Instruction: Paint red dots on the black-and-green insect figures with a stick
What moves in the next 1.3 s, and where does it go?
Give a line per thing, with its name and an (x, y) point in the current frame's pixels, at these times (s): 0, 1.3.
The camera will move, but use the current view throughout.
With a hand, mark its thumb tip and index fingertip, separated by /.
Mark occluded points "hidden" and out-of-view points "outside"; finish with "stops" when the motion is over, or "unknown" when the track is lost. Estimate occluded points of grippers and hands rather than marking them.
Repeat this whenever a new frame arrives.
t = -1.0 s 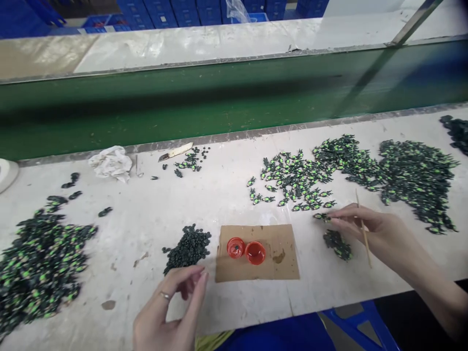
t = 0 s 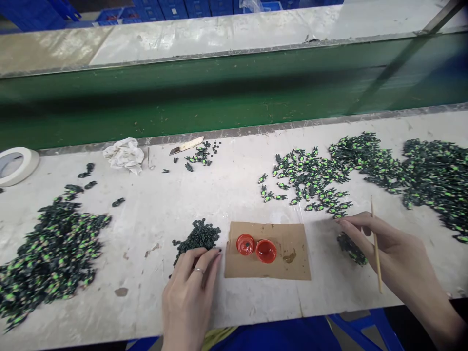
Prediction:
thin wooden stick: (376, 245) (369, 265)
tiny black plastic piece: (220, 251) (220, 260)
left hand: (213, 257)/(217, 253) (215, 264)/(218, 263)
right hand: (339, 227)/(341, 231) (318, 246)/(306, 251)

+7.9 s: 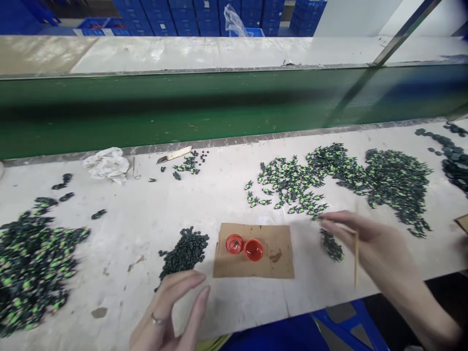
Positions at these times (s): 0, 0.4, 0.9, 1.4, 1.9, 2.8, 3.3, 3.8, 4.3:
thin wooden stick: (357, 246) (370, 231) (365, 242) (356, 244) (356, 246) (367, 285) (332, 255) (297, 253) (297, 259)
black-and-green insect figure: (318, 218) (328, 217) stops
tiny black plastic piece: hidden hidden hidden (207, 280) (207, 279) (215, 289) (220, 295) (240, 287) (247, 279)
left hand: (195, 286)/(199, 281) (197, 266)/(198, 260) (196, 267)/(200, 263) (200, 289)/(203, 281) (202, 288)/(206, 283) (190, 287)/(210, 294) (209, 301)/(218, 303) (235, 294)/(241, 293) (240, 287)/(247, 283)
right hand: (320, 230)/(319, 227) (343, 219)/(342, 215) (339, 226)/(337, 224) (330, 229)/(328, 227) (332, 232)/(330, 230) (334, 238)/(315, 231) (301, 250)/(290, 261) (269, 248)/(266, 263) (266, 249)/(263, 263)

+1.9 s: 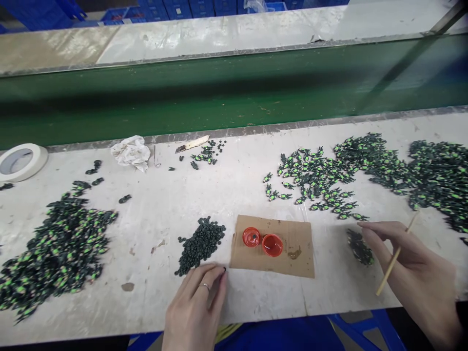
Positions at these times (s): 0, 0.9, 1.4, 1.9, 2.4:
thin wooden stick: (397, 253) (415, 301) (374, 262) (327, 255) (326, 261)
tiny black plastic piece: (224, 269) (233, 280) (239, 288) (259, 281) (265, 274)
left hand: (220, 277)/(223, 273) (209, 274)/(227, 283) (228, 291)/(238, 295) (253, 287)/(260, 288) (257, 281)/(265, 278)
right hand: (365, 235)/(361, 232) (371, 243)/(346, 232) (331, 253)/(318, 263) (292, 245)/(289, 261) (289, 246)/(285, 261)

